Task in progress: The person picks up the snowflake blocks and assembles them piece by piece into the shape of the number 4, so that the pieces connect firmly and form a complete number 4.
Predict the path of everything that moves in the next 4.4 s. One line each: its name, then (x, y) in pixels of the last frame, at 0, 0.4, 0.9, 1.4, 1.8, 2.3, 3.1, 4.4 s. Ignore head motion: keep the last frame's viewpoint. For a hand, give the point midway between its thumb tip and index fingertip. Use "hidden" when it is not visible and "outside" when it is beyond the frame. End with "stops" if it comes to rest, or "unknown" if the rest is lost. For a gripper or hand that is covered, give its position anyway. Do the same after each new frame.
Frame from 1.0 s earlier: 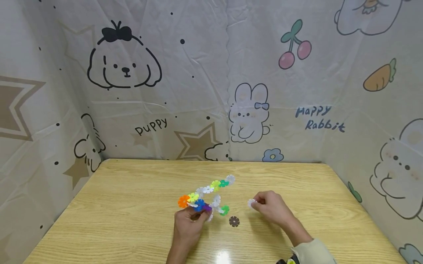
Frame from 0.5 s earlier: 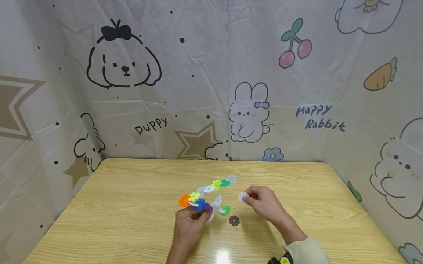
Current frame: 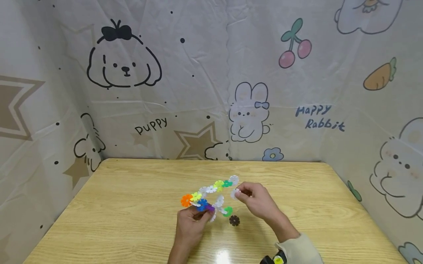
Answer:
multicolored snowflake block assembly: (210, 199) (210, 199) (211, 199) (211, 200) (212, 200) (214, 200) (213, 198) (224, 197)
left hand: (213, 208) (215, 208) (216, 209) (217, 209) (217, 209) (218, 209) (218, 206) (211, 197)
right hand: (234, 192) (231, 192) (230, 192) (228, 192) (229, 195) (229, 197) (226, 201) (235, 206)

